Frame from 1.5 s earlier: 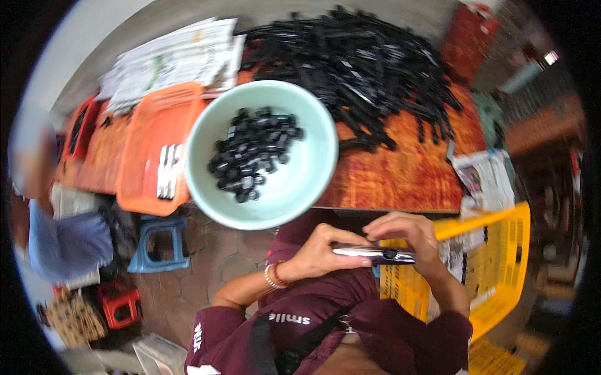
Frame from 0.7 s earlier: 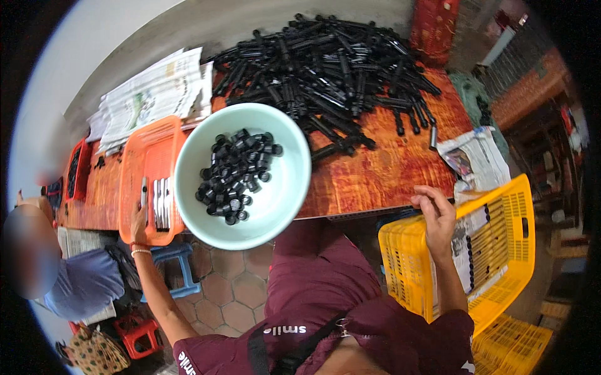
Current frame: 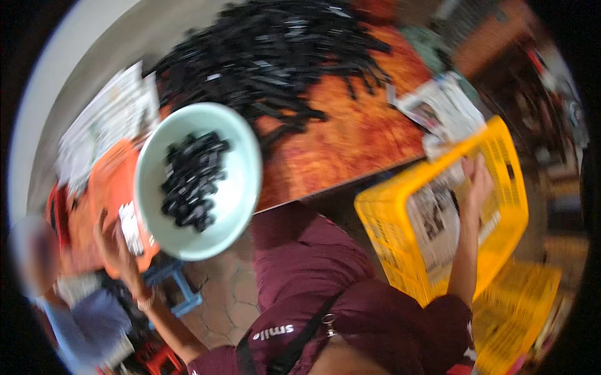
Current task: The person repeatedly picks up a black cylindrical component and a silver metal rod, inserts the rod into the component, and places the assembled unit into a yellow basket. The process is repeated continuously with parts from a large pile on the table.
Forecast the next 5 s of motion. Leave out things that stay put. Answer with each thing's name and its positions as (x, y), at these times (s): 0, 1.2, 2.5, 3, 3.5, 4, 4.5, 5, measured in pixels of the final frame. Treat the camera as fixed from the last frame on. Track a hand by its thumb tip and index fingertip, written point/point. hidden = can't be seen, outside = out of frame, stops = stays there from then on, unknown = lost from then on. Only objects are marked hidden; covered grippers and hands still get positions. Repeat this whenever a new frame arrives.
silver metal tube: hidden (428, 268) (323, 180) (328, 173) (279, 214) (281, 216) (305, 202) (302, 198)
long black plastic insert: (280, 132) (280, 132) (280, 132) (280, 132) (272, 133) (323, 124) (314, 159) (339, 151)
left hand: (118, 226)/(106, 214) (278, 239)/(278, 226) (314, 197)/(327, 190) (301, 198)/(319, 175) (291, 206)/(291, 209) (300, 207)/(297, 206) (330, 197)/(324, 188) (319, 184)/(315, 188)
right hand: (480, 159)/(467, 163) (442, 254)/(445, 256) (350, 136)/(345, 128) (358, 183)/(355, 167) (302, 141)/(293, 122) (333, 124)/(316, 110) (329, 162)/(315, 138) (340, 133)/(327, 131)

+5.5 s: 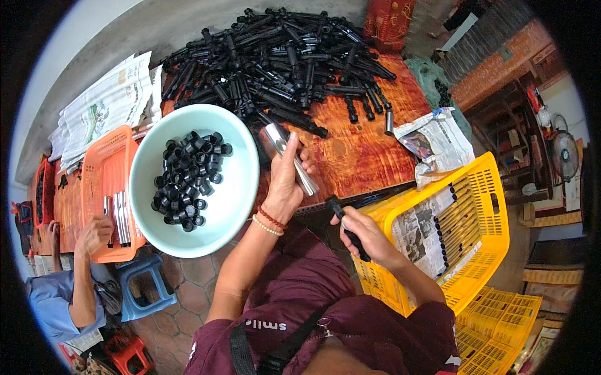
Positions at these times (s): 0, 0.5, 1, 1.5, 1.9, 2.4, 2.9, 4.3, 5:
silver metal tube: (291, 159) (305, 167) (299, 168) (301, 170) (288, 162) (274, 170) (273, 175) stops
long black plastic insert: (348, 228) (337, 227) (331, 224) (330, 217) (328, 204) (323, 207) (322, 204) (312, 203) (313, 202)
left hand: (294, 135)/(297, 147) (313, 145)/(315, 157) (308, 143)/(310, 158) (310, 148)/(313, 160) (280, 140)/(295, 153) (280, 145)/(277, 168) (277, 152)/(276, 171) (275, 154)/(272, 177) (292, 156)/(287, 175)
right hand: (346, 215)/(335, 222) (329, 203)/(328, 217) (325, 209)/(318, 217) (329, 209)/(325, 221) (320, 209)/(323, 202) (325, 217)/(336, 213) (323, 217)/(332, 200) (326, 204)/(330, 188) (311, 209)/(325, 202)

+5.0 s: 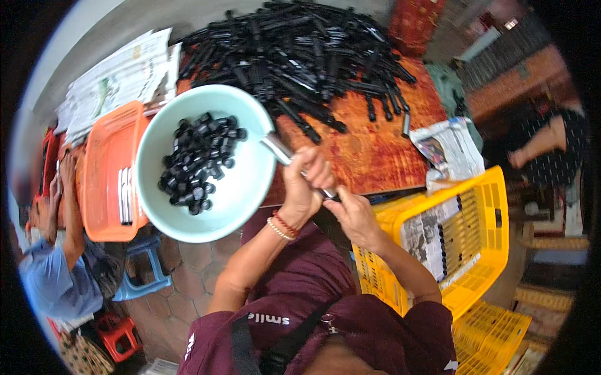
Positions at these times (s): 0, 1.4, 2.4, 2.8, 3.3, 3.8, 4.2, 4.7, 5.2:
silver metal tube: (297, 165) (344, 152) (349, 150) (344, 153) (331, 156) (327, 156) (328, 156) (328, 161) (330, 162)
black plastic end cap: hidden hidden hidden (238, 145) (332, 130) (334, 149) (335, 148) (334, 154) (334, 156)
left hand: (314, 147)/(307, 166) (340, 158)/(333, 157) (346, 163)/(339, 152) (342, 159)/(332, 155) (342, 155)/(337, 144) (340, 153)/(336, 142) (343, 153)/(335, 146) (344, 159)/(338, 146) (343, 160)/(330, 158)
right hand: (326, 203)/(340, 198) (247, 167)/(227, 157) (237, 135)/(227, 122) (247, 149)/(241, 147) (325, 129)/(319, 126) (335, 140)/(331, 137) (337, 159)/(335, 137) (343, 164)/(334, 148) (334, 163)/(343, 150)

